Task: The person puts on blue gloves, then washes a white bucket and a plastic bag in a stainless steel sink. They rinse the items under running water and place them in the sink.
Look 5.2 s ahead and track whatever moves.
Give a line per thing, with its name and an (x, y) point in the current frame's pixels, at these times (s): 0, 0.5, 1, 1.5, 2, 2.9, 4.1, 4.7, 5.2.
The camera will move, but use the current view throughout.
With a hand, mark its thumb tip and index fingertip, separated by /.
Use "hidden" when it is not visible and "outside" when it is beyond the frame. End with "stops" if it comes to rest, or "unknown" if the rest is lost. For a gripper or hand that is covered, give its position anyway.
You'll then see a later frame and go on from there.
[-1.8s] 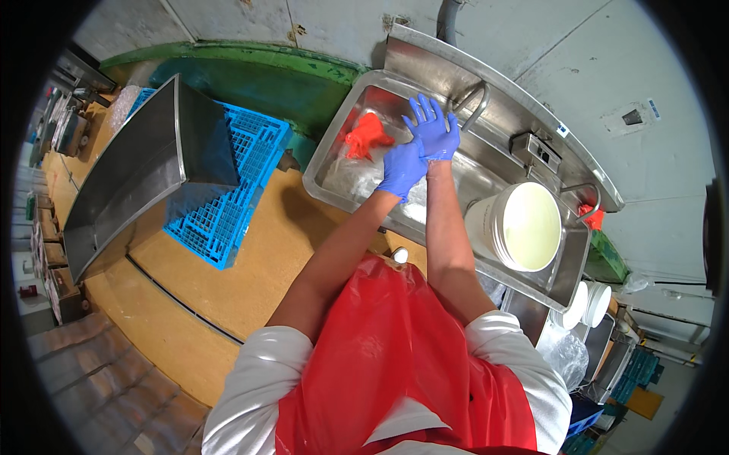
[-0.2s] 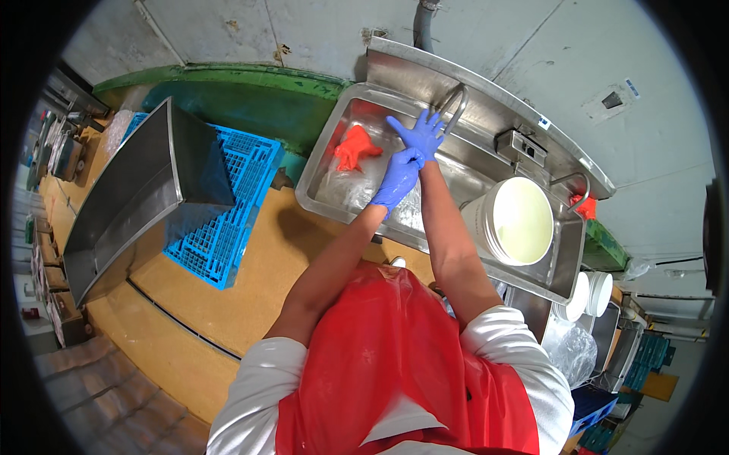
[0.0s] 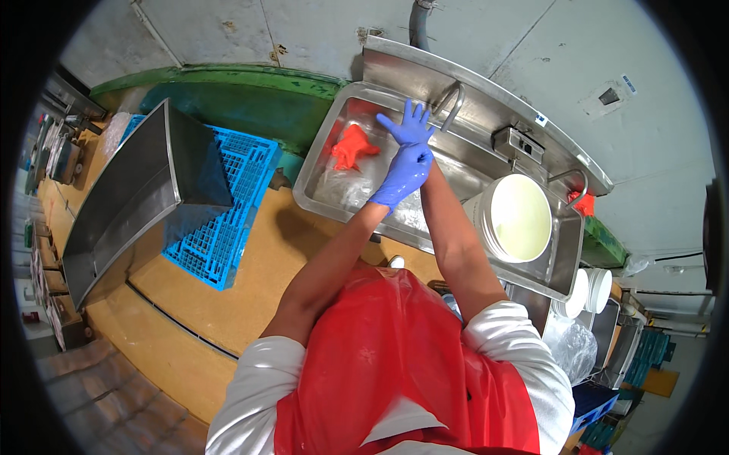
left hand: (429, 156)/(429, 155) (417, 148)/(419, 128) (428, 146)/(428, 139) (428, 142)/(428, 136) (437, 138)/(437, 122) (450, 147)/(453, 141) (433, 124)/(439, 128) (434, 123)/(438, 123) (431, 125)/(440, 129)
right hand: (384, 113)/(409, 100) (474, 81)/(445, 52) (489, 80)/(455, 52) (487, 78)/(458, 50) (455, 61)/(440, 48) (526, 85)/(500, 44) unknown

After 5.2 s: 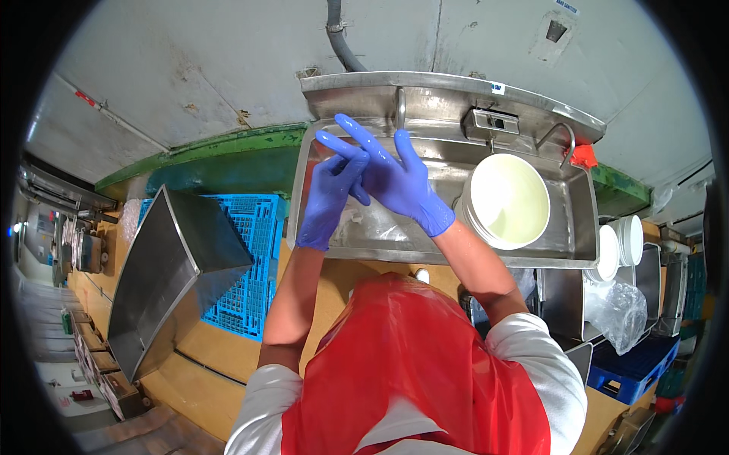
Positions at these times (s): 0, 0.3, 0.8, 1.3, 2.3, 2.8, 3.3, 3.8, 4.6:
left hand: (353, 158)/(366, 156) (331, 145)/(349, 140) (331, 154)/(349, 145) (351, 158)/(355, 149) (402, 142)/(408, 133) (409, 179)/(403, 176) (302, 119)/(335, 107) (352, 125)/(358, 108) (441, 138)/(432, 130)
right hand: (407, 127)/(338, 121) (361, 167)/(330, 140) (340, 162)/(347, 112) (346, 179)/(321, 138) (372, 71)/(367, 87) (361, 95)/(374, 118) (314, 161)/(314, 113) (405, 106)/(357, 94) (450, 95)/(412, 73)

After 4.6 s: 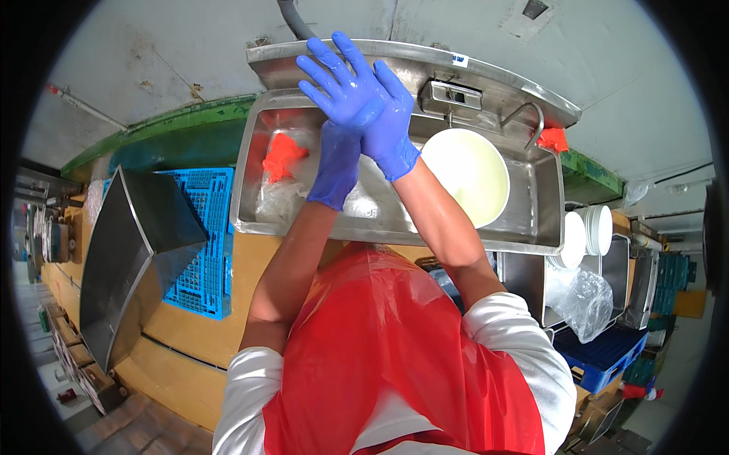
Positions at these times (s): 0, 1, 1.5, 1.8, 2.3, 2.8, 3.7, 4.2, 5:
small clear plastic bag of liquid: (280, 201) (280, 201) (280, 201) (280, 201) (280, 201) hidden hidden (286, 193) (308, 193)
left hand: (374, 108)/(369, 100) (379, 183)/(373, 186) (326, 90)/(368, 84) (398, 119)/(402, 97) (447, 184)/(439, 165) (382, 163)/(384, 150) (319, 183)/(319, 182) (282, 189)/(279, 192) (297, 208)/(296, 195)
right hand: (382, 59)/(339, 36) (386, 49)/(394, 92) (389, 116)/(334, 95) (435, 109)/(372, 76) (487, 106)/(413, 63) (380, 163)/(387, 112) (440, 116)/(444, 145) (493, 100)/(461, 136) (322, 204)/(321, 205)

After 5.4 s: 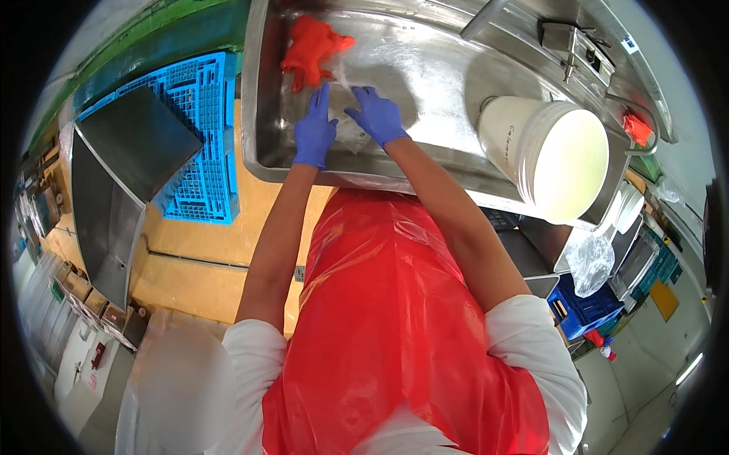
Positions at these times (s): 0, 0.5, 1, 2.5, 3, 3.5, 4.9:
white plastic bucket: (549, 157) (549, 157) (549, 157) (549, 157) (559, 156) (489, 112) (485, 120)
small clear plastic bag of liquid: (347, 116) (350, 103) (530, 179) (601, 289) (574, 194) (583, 179) (608, 163)
left hand: (336, 123)/(325, 84) (324, 125)/(308, 90) (476, 141)/(485, 75) (589, 225)/(581, 211) (559, 146)/(560, 146) (563, 136)/(568, 136) (596, 144)/(597, 144)
right hand: (355, 107)/(357, 95) (359, 81)/(358, 84) (508, 137)/(510, 123) (622, 249)/(615, 227) (610, 189)/(618, 182) (554, 171)/(544, 148) (601, 156)/(597, 148)

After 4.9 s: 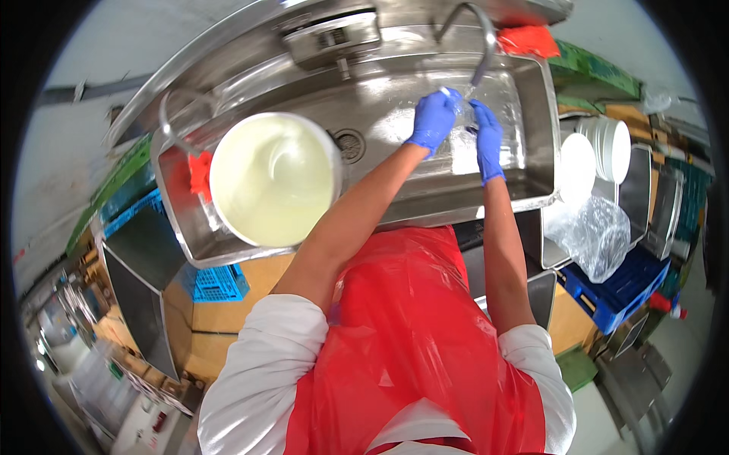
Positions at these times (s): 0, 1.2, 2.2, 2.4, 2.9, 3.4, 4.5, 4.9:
white plastic bucket: (276, 180) (414, 123) (340, 229) (325, 214) (291, 200) (322, 168) (300, 192) (300, 192)
small clear plastic bag of liquid: (456, 114) (230, 217) (199, 264) (203, 267) (209, 264) (209, 251) (294, 198) (299, 203)
left hand: (448, 101)/(454, 100) (204, 212)/(208, 198) (177, 264)/(176, 250) (184, 266)/(184, 253) (192, 263)/(194, 250) (193, 245)/(198, 234) (276, 184)/(283, 183) (283, 187)/(289, 185)
right hand: (476, 108)/(469, 102) (475, 155)/(460, 149) (324, 227)/(327, 192) (310, 231)/(301, 206) (300, 222)/(280, 204) (380, 153)/(387, 133) (307, 186)/(308, 189) (306, 182)/(310, 187)

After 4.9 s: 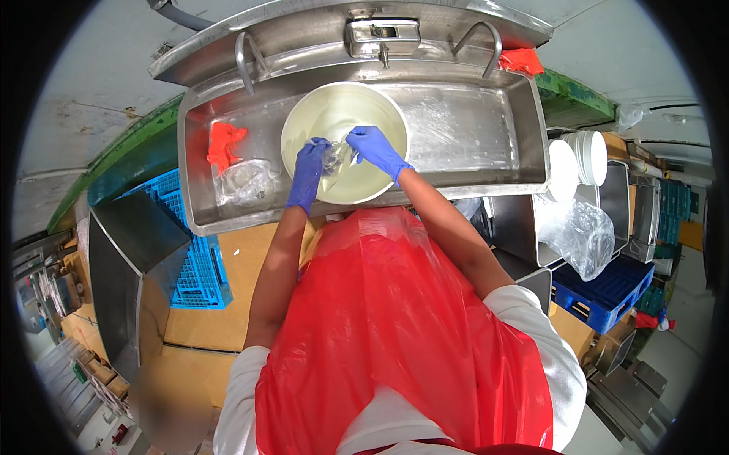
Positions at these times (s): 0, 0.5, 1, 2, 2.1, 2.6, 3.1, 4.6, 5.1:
right hand: (347, 138)/(348, 146) (351, 137)/(353, 146) (344, 138)/(349, 148) (351, 151)/(353, 147) (347, 164)/(352, 154) (355, 152)/(353, 150) (353, 143)/(353, 143) (335, 144)/(337, 141) (343, 142)/(341, 135)

